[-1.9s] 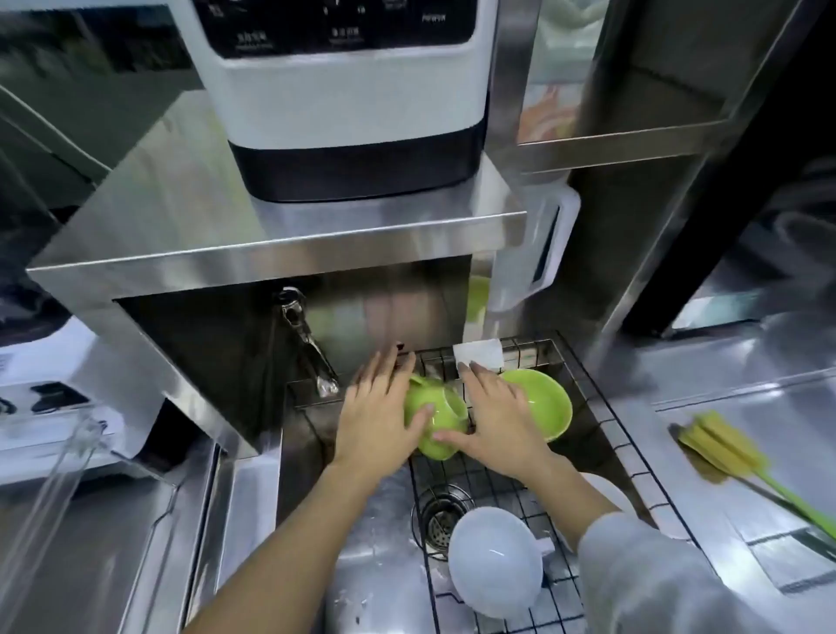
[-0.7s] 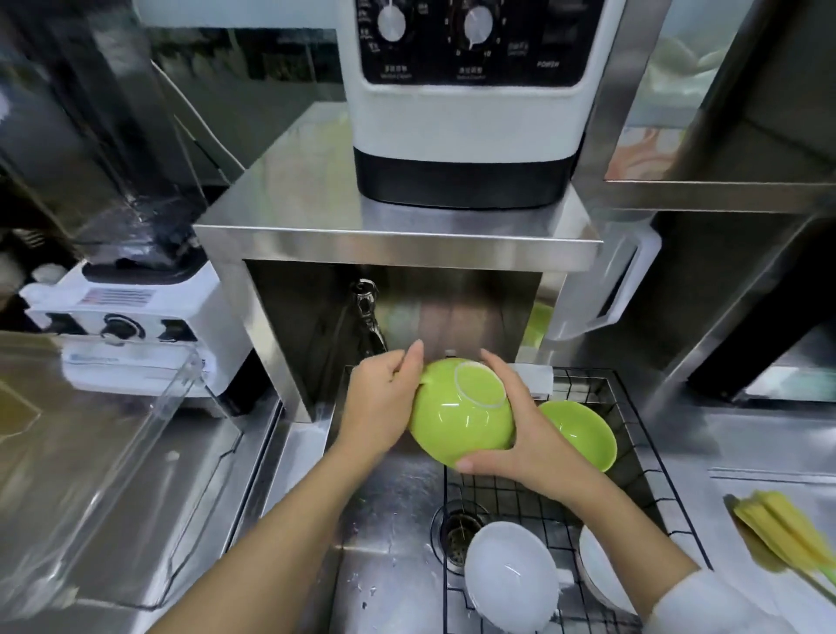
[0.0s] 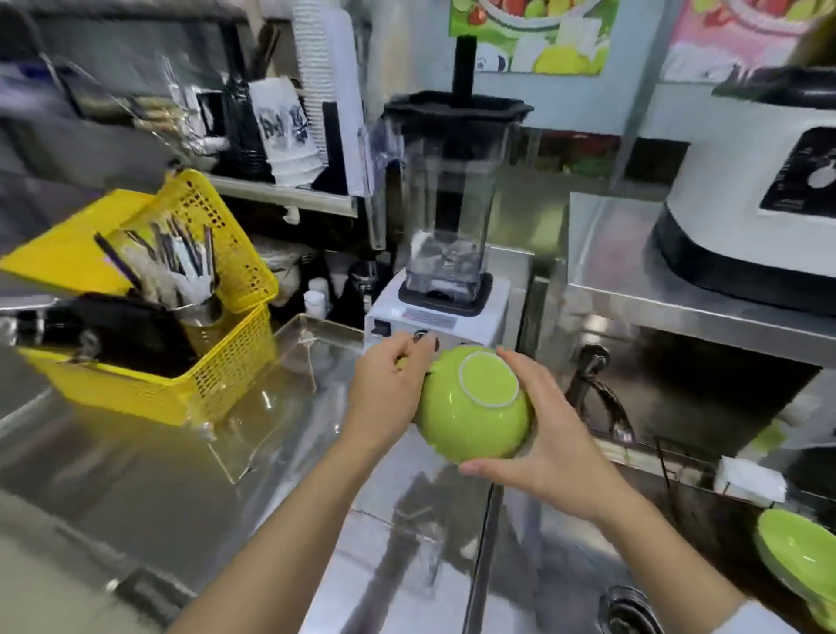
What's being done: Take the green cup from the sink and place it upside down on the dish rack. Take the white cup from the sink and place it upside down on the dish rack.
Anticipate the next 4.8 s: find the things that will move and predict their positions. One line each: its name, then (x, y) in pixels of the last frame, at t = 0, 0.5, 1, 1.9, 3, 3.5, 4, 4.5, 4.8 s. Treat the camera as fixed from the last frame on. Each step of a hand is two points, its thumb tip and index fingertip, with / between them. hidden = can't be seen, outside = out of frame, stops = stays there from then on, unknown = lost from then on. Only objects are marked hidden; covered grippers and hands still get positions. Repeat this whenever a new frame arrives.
green cup with handle: (474, 404) (344, 362) (327, 358) stops
plain white cup: outside outside outside outside outside (786, 558) (580, 401) (431, 353) (409, 370)
left hand: (430, 332)/(410, 373) (335, 332)/(328, 327) (312, 327)/(311, 312) (631, 418)/(604, 355) outside/(761, 613) outside/(780, 503) (568, 365)/(579, 373) (424, 336)/(412, 296) (416, 375)/(402, 321)
right hand: (456, 470)/(487, 349) (310, 399)/(343, 318) (298, 391)/(327, 320) (596, 438)/(636, 361) outside/(763, 632) outside/(824, 524) (599, 496)/(645, 350) (428, 392)/(462, 320) (382, 414)/(419, 342)

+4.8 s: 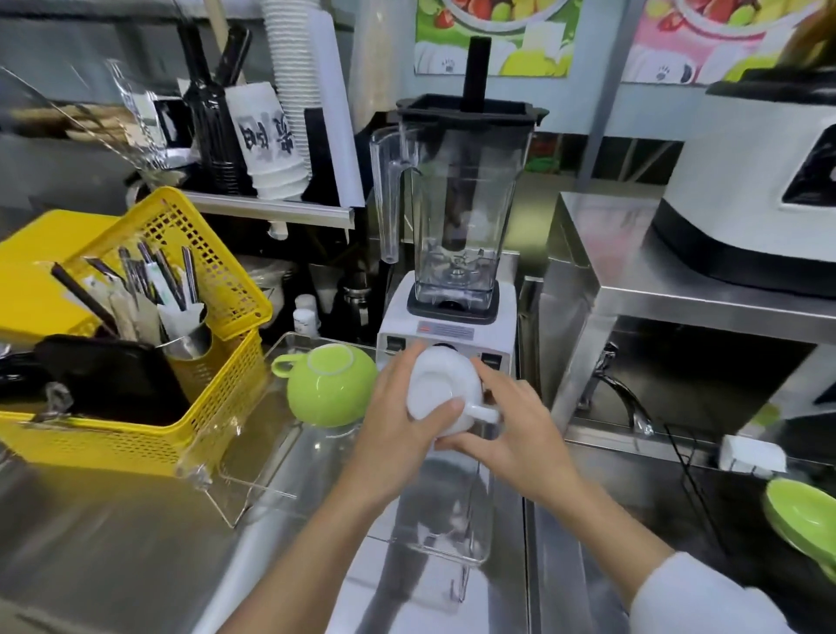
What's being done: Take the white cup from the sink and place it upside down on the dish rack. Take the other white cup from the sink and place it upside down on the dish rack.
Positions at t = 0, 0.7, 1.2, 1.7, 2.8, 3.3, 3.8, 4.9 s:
white cup with gold handle: outside outside outside outside outside outside (594, 418) (269, 446)
left hand: (464, 397)/(438, 339) (453, 387)/(433, 367) (603, 411)/(560, 346) outside/(817, 458) outside outside (542, 394)/(534, 359) (291, 422)/(284, 408)
right hand: (429, 442)/(454, 358) (435, 420)/(439, 387) (564, 429)/(573, 351) outside outside/(826, 485) outside (553, 480)/(577, 360) (263, 492)/(279, 418)

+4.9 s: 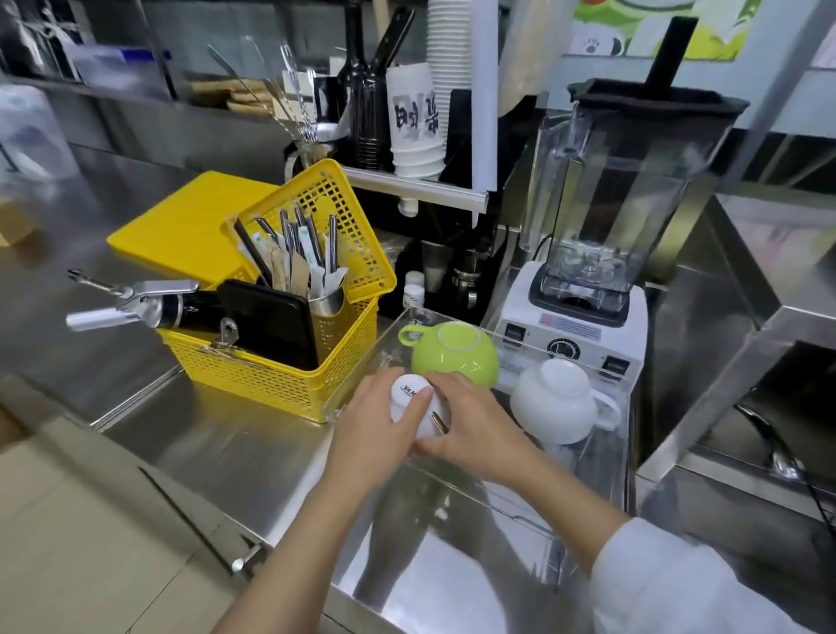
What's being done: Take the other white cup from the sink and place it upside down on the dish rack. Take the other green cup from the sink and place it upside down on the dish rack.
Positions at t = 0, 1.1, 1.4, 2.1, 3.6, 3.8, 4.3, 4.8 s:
green cup with handle: outside outside outside outside (614, 455) (571, 456) (546, 468) (539, 460)
left hand: (426, 388)/(416, 375) outside outside outside (599, 376)/(593, 385) (577, 399)/(546, 390) (562, 430)/(535, 405) (530, 416)/(524, 400)
right hand: (398, 445)/(412, 383) outside outside outside (618, 526)/(654, 396) (571, 511)/(593, 398) (544, 524)/(564, 422) (532, 513)/(560, 403)

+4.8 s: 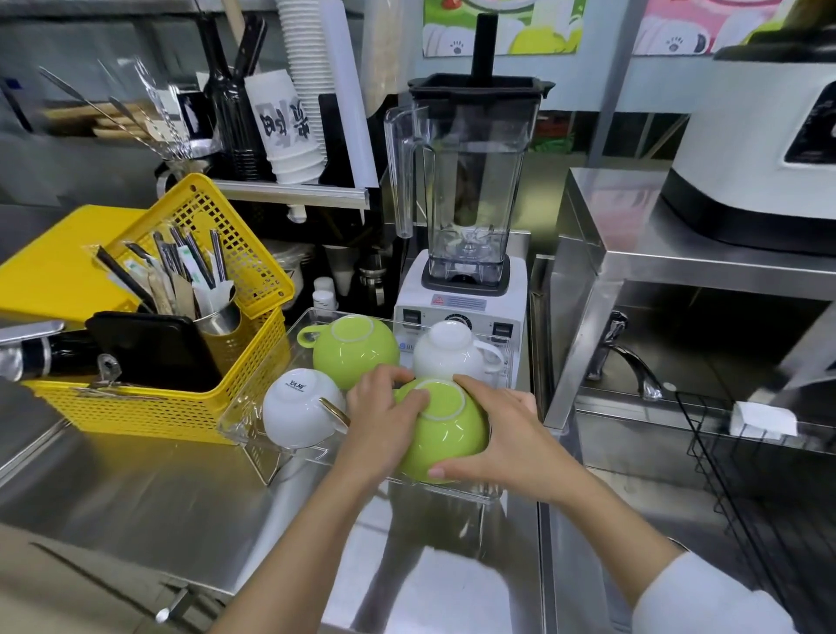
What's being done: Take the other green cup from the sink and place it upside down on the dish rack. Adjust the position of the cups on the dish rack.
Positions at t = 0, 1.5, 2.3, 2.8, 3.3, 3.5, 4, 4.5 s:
green cup with handle: (354, 349) (354, 349) (354, 349) (354, 349) (354, 349) (367, 362) (373, 359) (340, 286)
plain white cup: (449, 353) (449, 353) (465, 345) (448, 334) (422, 313) stops
left hand: (422, 388)/(415, 375) (470, 397)/(436, 358) (467, 352)/(462, 326) (464, 353)/(463, 327) (430, 341)/(427, 307) (395, 354)/(389, 300) (367, 388)/(384, 317) (349, 284)/(316, 219)
right hand: (425, 474)/(446, 371) (476, 430)/(478, 355) (487, 354)/(488, 337) (489, 354)/(493, 352) (493, 336)/(499, 325) (460, 327)/(468, 304) (370, 376)/(371, 312) (331, 330)/(340, 221)

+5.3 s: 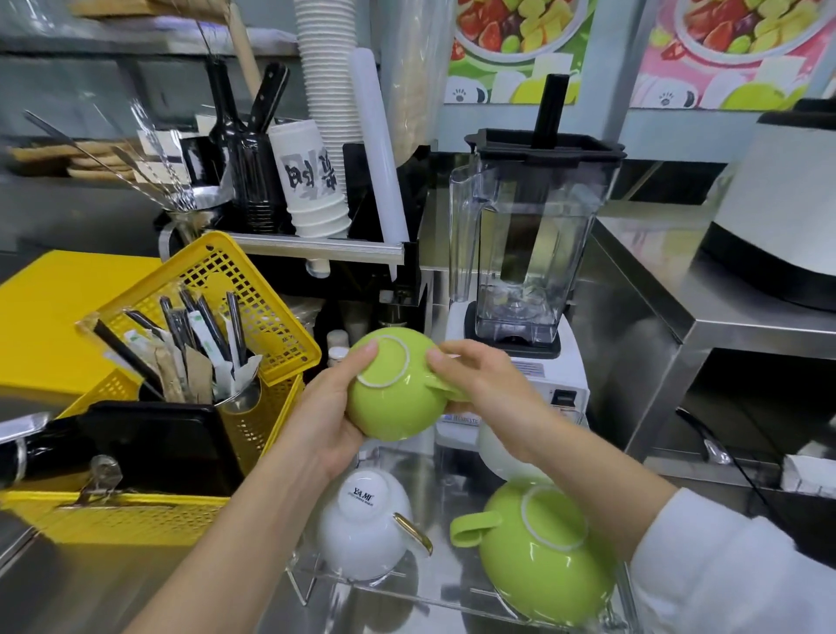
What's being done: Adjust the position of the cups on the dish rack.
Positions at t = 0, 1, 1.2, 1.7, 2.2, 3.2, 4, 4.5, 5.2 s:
green cup with handle: (396, 383) (385, 427) stops
green cup with handle: (546, 549) (546, 549) (546, 549) (546, 549) (546, 549) (543, 547) (536, 534) (516, 495) (523, 531)
left hand: (380, 346)/(393, 351) (399, 429)/(369, 385) (398, 437)/(368, 380) (389, 423)/(371, 376) (379, 555)/(391, 469) (479, 535)/(476, 484) (509, 454)/(528, 462) (529, 430)/(507, 461) (579, 489)/(557, 471)
right hand: (425, 356)/(422, 354) (438, 429)/(434, 420) (433, 430)/(439, 422) (412, 428)/(424, 420) (394, 534)/(411, 525) (494, 545)/(496, 475) (504, 536)/(499, 461) (543, 458)/(515, 442) (582, 510)/(564, 460)

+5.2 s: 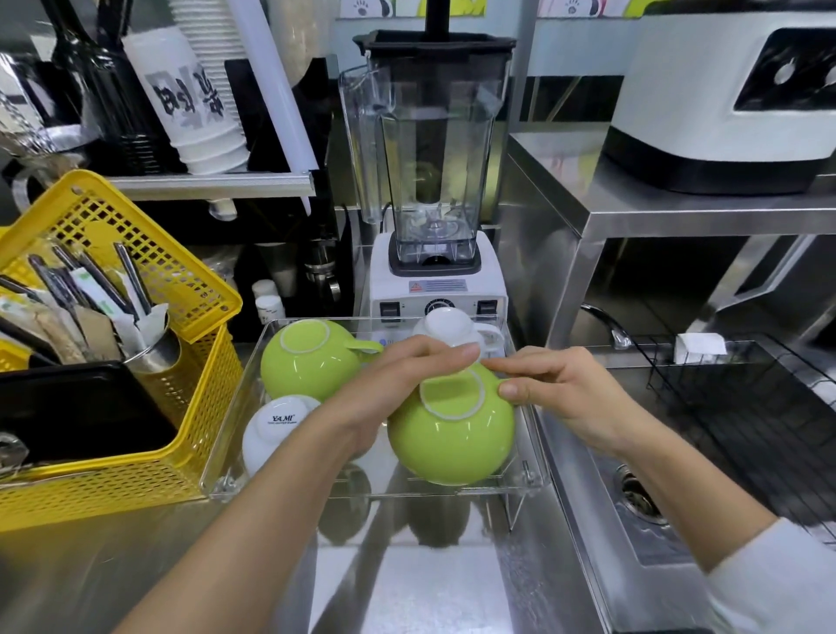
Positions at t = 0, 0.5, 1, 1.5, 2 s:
left hand: (484, 366)/(474, 362) (464, 460)/(461, 357) (461, 463)/(461, 365) (462, 461)/(459, 375) (464, 456)/(458, 371)
right hand: (497, 392)/(479, 352) (481, 417)/(467, 365) (491, 425)/(475, 388) stops

